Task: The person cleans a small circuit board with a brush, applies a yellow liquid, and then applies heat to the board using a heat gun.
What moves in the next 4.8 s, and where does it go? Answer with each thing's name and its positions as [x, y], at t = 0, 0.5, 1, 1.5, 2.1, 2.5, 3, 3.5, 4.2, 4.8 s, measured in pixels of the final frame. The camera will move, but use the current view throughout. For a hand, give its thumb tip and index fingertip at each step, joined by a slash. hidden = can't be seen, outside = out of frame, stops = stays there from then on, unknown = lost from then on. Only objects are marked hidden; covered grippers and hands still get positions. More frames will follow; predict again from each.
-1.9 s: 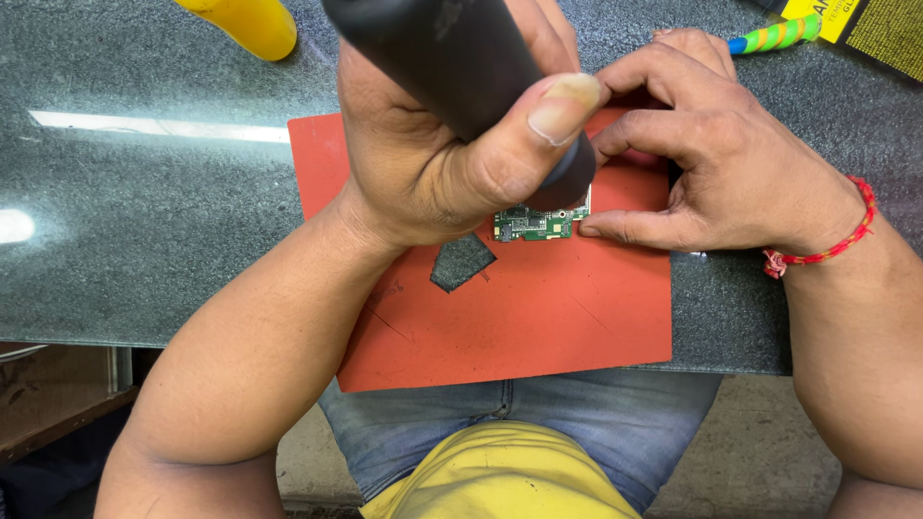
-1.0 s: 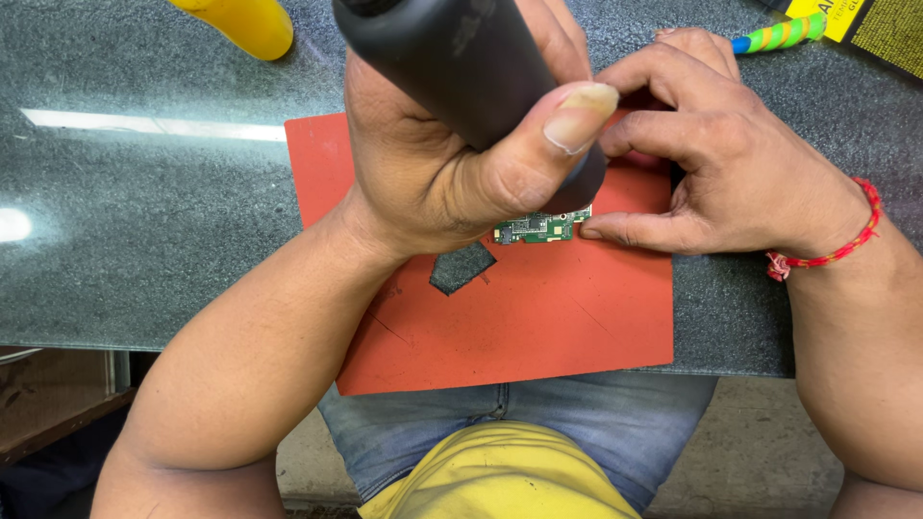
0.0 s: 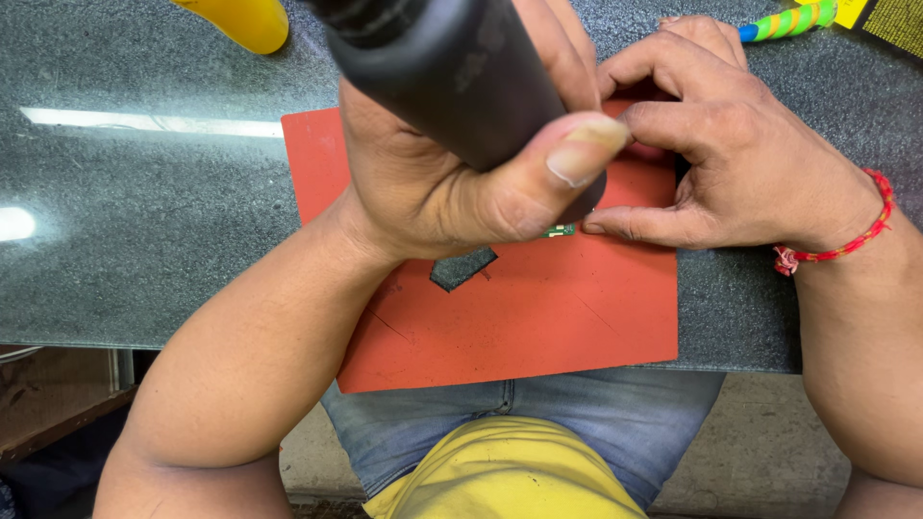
black heat gun: [487, 101] [477, 109] [484, 105] [492, 92] [498, 95] [507, 99] [509, 90] [497, 92] [493, 66] [511, 102]
left hand: [603, 124]/[564, 119] [594, 120]/[562, 103] [598, 122]/[565, 110] [603, 116]/[560, 134] [614, 118]/[568, 127] [623, 127]/[573, 141] [622, 115]/[571, 130] [615, 112]/[568, 125] [607, 93]/[567, 106] [609, 123]/[572, 121]

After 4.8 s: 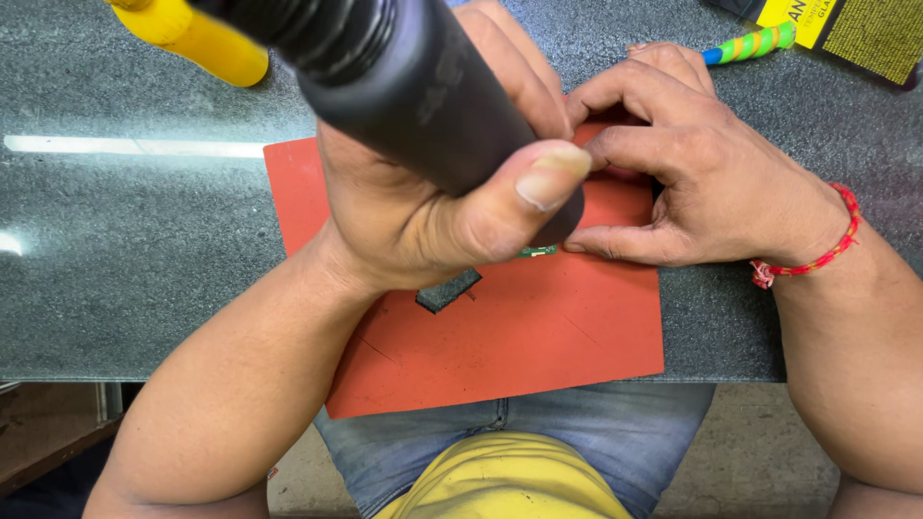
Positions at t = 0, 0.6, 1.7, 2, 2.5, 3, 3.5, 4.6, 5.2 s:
black heat gun: [464, 127] [439, 113] [440, 110] [451, 109] [439, 111] [442, 120] [446, 113] [452, 127] [470, 117]
small green circuit board: [538, 251] [536, 229] [531, 220] [538, 220] [541, 227] [543, 236] [544, 222] [587, 210] [534, 208]
left hand: [562, 145]/[526, 144] [564, 135]/[540, 136] [490, 104]/[454, 83] [465, 95]/[422, 78] [450, 94]/[400, 71] [479, 108]/[440, 80] [469, 107]/[438, 78] [466, 169]/[444, 95] [440, 123]/[438, 79]
right hand: [579, 245]/[586, 174] [584, 235]/[578, 165] [580, 224]/[571, 160] [587, 225]/[578, 162] [601, 247]/[599, 184] [603, 264]/[606, 211] [595, 222]/[601, 167] [638, 207]/[624, 148] [609, 206]/[590, 157]

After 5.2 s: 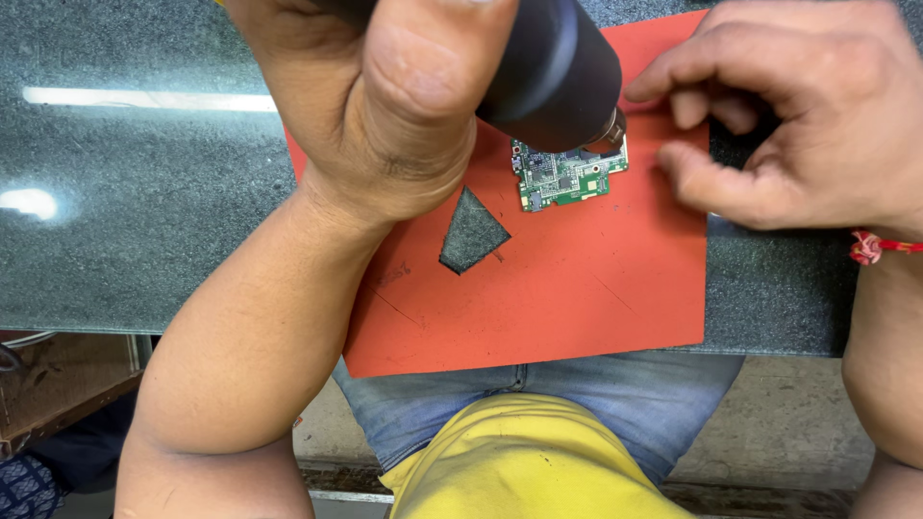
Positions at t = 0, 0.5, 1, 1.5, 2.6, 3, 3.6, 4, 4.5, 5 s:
black heat gun: [498, 29] [474, 2] outside outside outside outside outside outside outside outside
small green circuit board: [568, 164] [568, 164] [568, 164] [568, 164] [560, 150] stops
left hand: [457, 31]/outside [516, 8]/[500, 4] outside outside outside outside outside unknown
right hand: [658, 156]/[640, 96] outside/[778, 43] outside/[744, 32] outside [627, 160]/[619, 96] [627, 162]/[618, 98] [630, 170]/[625, 107] [626, 163]/[627, 97] stops

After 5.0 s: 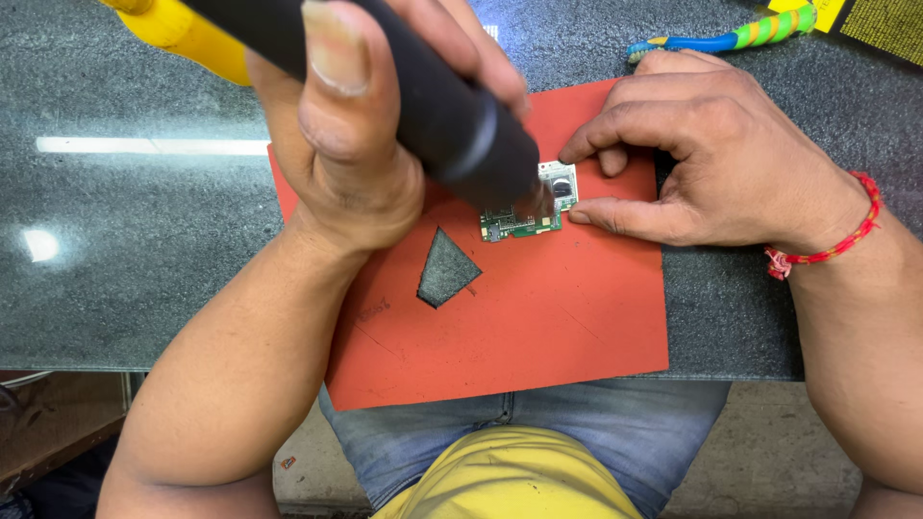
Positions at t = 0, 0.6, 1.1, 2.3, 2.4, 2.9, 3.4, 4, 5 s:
black heat gun: [389, 84] [394, 87] [392, 83] [401, 93] [397, 85] [398, 80] [394, 75] [424, 111] [414, 85]
small green circuit board: [528, 205] [523, 208] [522, 209] [517, 219] [514, 209] [516, 208] [517, 210] [507, 233] [511, 210]
left hand: [334, 42]/[447, 65] [357, 73]/[458, 69] [345, 80]/[454, 61] [392, 95]/[478, 90] [400, 82]/[474, 82] [403, 88]/[477, 75] [384, 68]/[474, 72] [439, 113]/[507, 88] [382, 140]/[448, 44]

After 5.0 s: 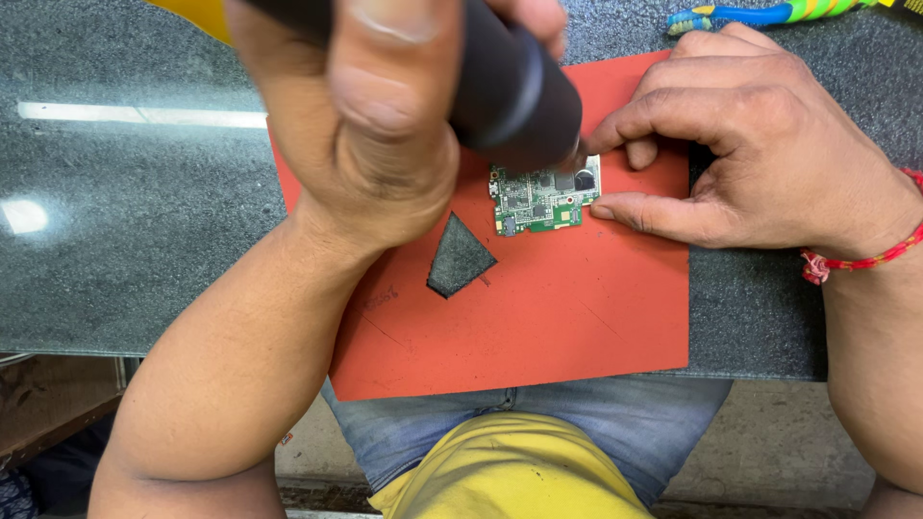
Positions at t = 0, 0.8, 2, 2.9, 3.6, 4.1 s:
black heat gun: [454, 40] [463, 60] [482, 64] [481, 64] [483, 55] [425, 22]
left hand: [420, 106]/outside [410, 123]/[505, 36] [435, 134]/[511, 35] [407, 108]/[509, 25] [394, 95]/[526, 51] [470, 22]/[531, 42]
right hand: [611, 208]/[617, 152] [616, 205]/[618, 148] [616, 207]/[633, 150] [622, 210]/[624, 151] [621, 207]/[637, 153] [610, 202]/[621, 136]

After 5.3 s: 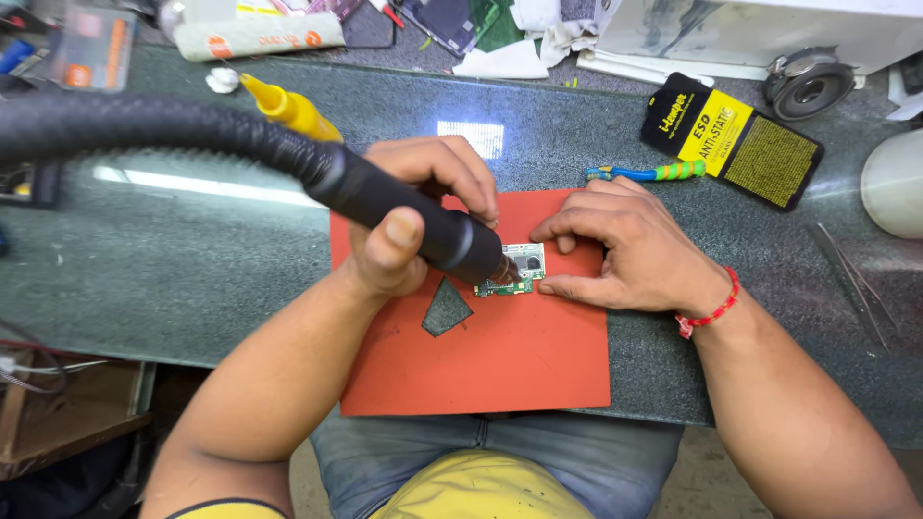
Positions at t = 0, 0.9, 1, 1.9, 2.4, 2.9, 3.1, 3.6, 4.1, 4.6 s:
black heat gun: [408, 219] [453, 209] [449, 209] [459, 208] [459, 210] [455, 216] [453, 218] [460, 213] stops
left hand: [410, 222]/[471, 212] [452, 212]/[494, 209] [457, 225]/[498, 213] [475, 216]/[497, 216] [483, 225]/[496, 225] [483, 238]/[499, 226] [476, 231]/[492, 212] [479, 230]/[498, 218] [479, 220]/[502, 221] [476, 225]/[497, 210]

